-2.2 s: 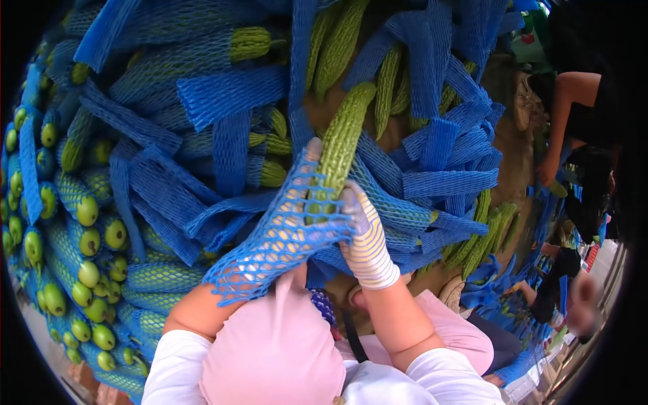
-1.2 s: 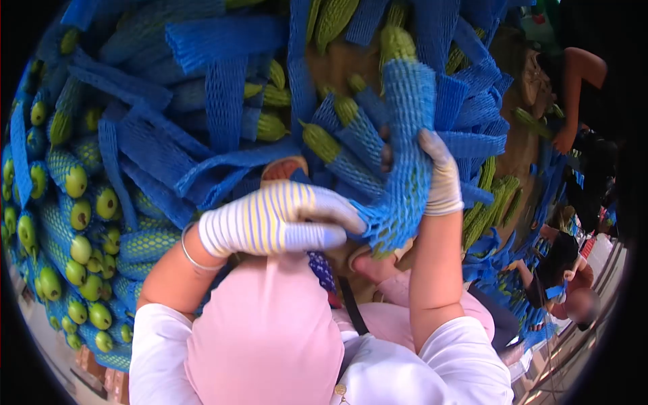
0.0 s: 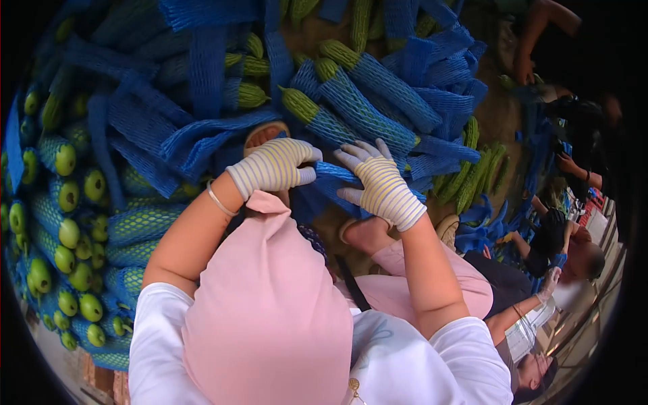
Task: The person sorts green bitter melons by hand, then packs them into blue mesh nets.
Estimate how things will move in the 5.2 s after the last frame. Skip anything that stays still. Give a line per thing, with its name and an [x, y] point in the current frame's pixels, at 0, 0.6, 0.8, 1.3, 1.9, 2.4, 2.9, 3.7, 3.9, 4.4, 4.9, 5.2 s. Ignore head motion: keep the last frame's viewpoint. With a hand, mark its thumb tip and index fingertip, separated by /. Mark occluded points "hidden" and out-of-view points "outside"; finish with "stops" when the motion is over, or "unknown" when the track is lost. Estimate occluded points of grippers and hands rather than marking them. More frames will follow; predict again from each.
green bitter melon: [360, 22] [360, 22] [360, 22] [360, 22] [360, 22] [360, 22] [360, 22] [360, 22] [363, 8] [324, 14] [294, 9] [302, 11]
blue mesh net: [337, 173] [324, 126] [329, 118] [307, 122] [308, 145] [311, 80] [300, 79] [263, 87] [261, 86] [270, 96] [298, 20] outside
left hand: [312, 175]/[315, 167] [310, 124]/[317, 126] [308, 127]/[310, 126] [316, 141]/[305, 123] [274, 113]/[286, 124] [321, 130]/[328, 108] [303, 112]/[312, 82] [289, 85]/[299, 56] [284, 91]/[292, 60] [296, 96]/[306, 62] [291, 65]/[292, 22] [280, 69]/[282, 28]
right hand: [344, 184]/[340, 151] [353, 141]/[360, 114] [325, 163]/[343, 103] [293, 173]/[317, 106] [321, 145]/[314, 117] [340, 88]/[338, 80] [305, 121]/[304, 105] [340, 38]/[350, 38] [351, 39]/[380, 32] [340, 30]/[321, 36] outside outside/[355, 1]

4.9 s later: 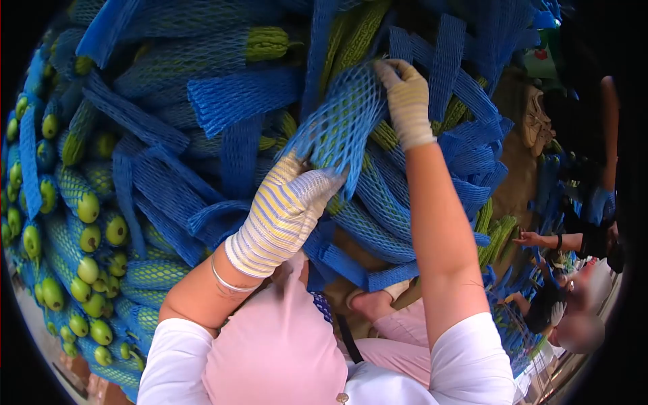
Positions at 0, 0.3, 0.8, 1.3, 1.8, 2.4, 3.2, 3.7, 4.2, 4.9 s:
green bitter melon: [339, 127] [347, 125] [397, 166] [412, 189] stops
blue mesh net: [339, 127] [355, 104] [412, 185] [419, 197] stops
green bitter melon: [359, 38] [359, 38] [359, 38] [359, 38] [359, 38] [359, 38] [359, 38] [359, 38] [359, 42] [375, 119]
blue mesh net: [342, 265] [342, 265] [342, 265] [356, 261] [352, 195] [341, 157] [372, 159] [315, 167] [285, 181] [301, 207]
left hand: [329, 191]/[335, 141] [318, 194]/[323, 138] [329, 255]/[337, 236] [334, 253]/[333, 244] [355, 243]/[356, 209] [336, 259]/[360, 227] [350, 181]/[362, 159] [345, 143]/[346, 115] [327, 110]/[317, 99] [361, 177]/[341, 120]
right hand: [378, 65]/[378, 66] [400, 84]/[395, 84] [410, 216]/[425, 172] [366, 272]/[380, 242] [348, 287]/[373, 206] [362, 194]/[368, 167] [333, 216]/[336, 199] [286, 249]/[280, 236] [347, 70]/[369, 72] [376, 150]/[356, 134]

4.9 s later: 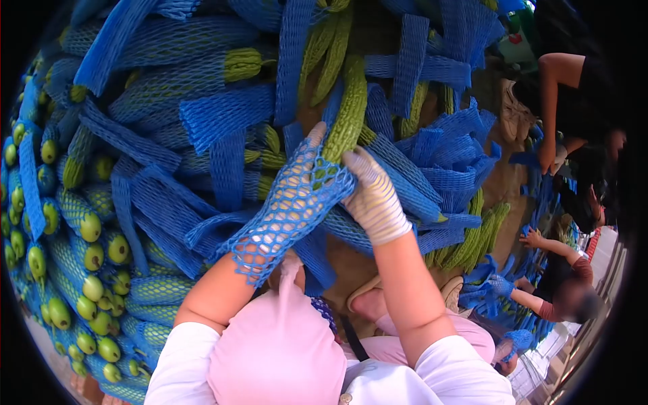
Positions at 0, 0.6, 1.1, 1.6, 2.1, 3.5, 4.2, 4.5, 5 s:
green bitter melon: [344, 122] [352, 120] [340, 123] [329, 107] [330, 131] [414, 204] [310, 242] [308, 246] [324, 232]
blue mesh net: [289, 213] [283, 212] [276, 218] [278, 173] [326, 133] [401, 291] [328, 333] [332, 343] [341, 311]
left hand: [340, 178]/[317, 127] [322, 164]/[310, 126] [322, 169]/[321, 142] [318, 142]/[318, 113] [297, 165]/[306, 142] [365, 252]/[360, 202] [265, 230]/[334, 200] [251, 196]/[332, 198] [289, 198]/[341, 189]
right hand: [350, 150]/[332, 139] [332, 164]/[327, 159] [309, 187]/[310, 176] [325, 128]/[323, 125] [349, 86]/[354, 83] [426, 316]/[363, 242] [351, 315]/[351, 286] [368, 346]/[373, 337] [386, 270]/[401, 221]

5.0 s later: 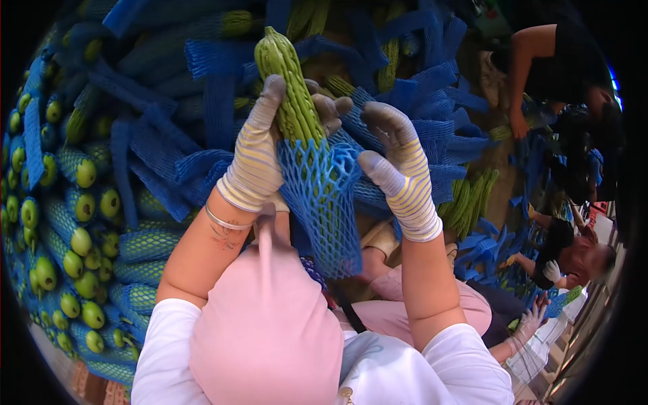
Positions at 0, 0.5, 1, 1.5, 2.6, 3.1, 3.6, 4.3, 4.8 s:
green bitter melon: [302, 132] [345, 123] [335, 112] [301, 151] [371, 132] stops
blue mesh net: [320, 202] [346, 205] [348, 183] [315, 195] [389, 143] stops
blue mesh net: [397, 196] [397, 196] [397, 196] [397, 196] [390, 209] [395, 192] [360, 173] [312, 97] [354, 81]
left hand: [268, 77]/[314, 88] [319, 141]/[339, 118] [308, 174]/[312, 123] [283, 110]/[286, 94] [326, 186]/[329, 167] [329, 168]/[330, 169] [348, 179]/[346, 165] [351, 181]/[369, 152] [295, 94]/[309, 77]
right hand: [362, 160]/[371, 115] [355, 236]/[332, 183] [347, 240]/[330, 177] [329, 165]/[328, 154] [389, 206]/[393, 201] [394, 208]/[395, 196] [351, 265]/[337, 137] [335, 127]/[337, 114] [319, 130]/[322, 121]

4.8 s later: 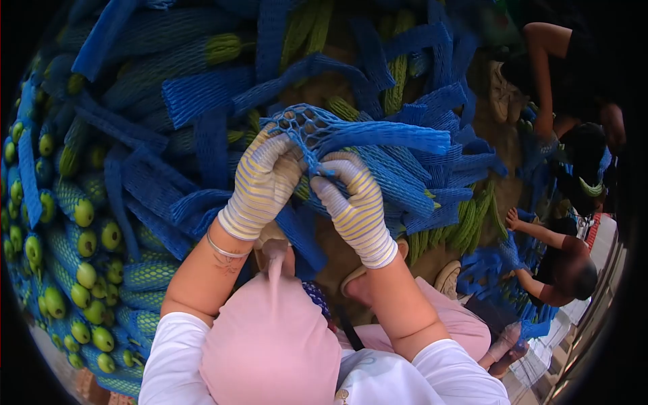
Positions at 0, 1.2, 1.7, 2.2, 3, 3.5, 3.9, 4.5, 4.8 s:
green bitter melon: [398, 66] [400, 56] [380, 78] [328, 117] [371, 141] [363, 168] [333, 200] [339, 176] [348, 165]
blue mesh net: [354, 134] [301, 158] [306, 190] [300, 190] [372, 154] [368, 197] [331, 218] [344, 191] [353, 175]
left hand: [289, 142]/[304, 118] [319, 148]/[320, 110] [354, 160]/[344, 116] [320, 163]/[304, 114] [345, 246]/[367, 195] [341, 224]/[337, 206] [299, 197]/[303, 197] [220, 181]/[228, 169] [286, 212]/[288, 185]
right hand: [316, 183]/[319, 171] [385, 99]/[407, 92] [384, 93]/[361, 89] [344, 152]/[337, 153] [400, 131]/[368, 132] [370, 226]/[372, 176] [347, 263]/[356, 202] [365, 241]/[371, 199] [366, 222]/[374, 186]

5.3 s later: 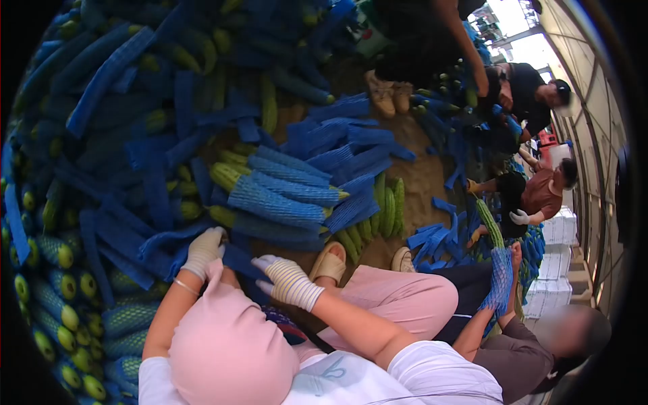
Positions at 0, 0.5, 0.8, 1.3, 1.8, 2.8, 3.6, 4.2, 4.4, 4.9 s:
blue mesh net: [241, 261] [250, 258] [299, 217] [316, 211] [258, 124] [213, 150] [212, 172] [225, 136] [248, 129] [245, 156]
left hand: [222, 246]/[225, 237] [225, 250]/[225, 244] [236, 238]/[242, 233] [258, 241]/[236, 174] [245, 150]/[247, 146] [228, 169]/[228, 161] [219, 170]/[225, 178] [241, 180]/[244, 163] [234, 181]/[234, 167] [241, 174]/[244, 154]
right hand: [261, 282]/[255, 260] [274, 282]/[271, 262] [271, 261]/[273, 221] [316, 270]/[307, 202] [249, 163]/[259, 137] [215, 200]/[234, 152] [244, 171]/[241, 161] [243, 156]/[246, 146] [240, 168]/[241, 159] [224, 194]/[222, 183]

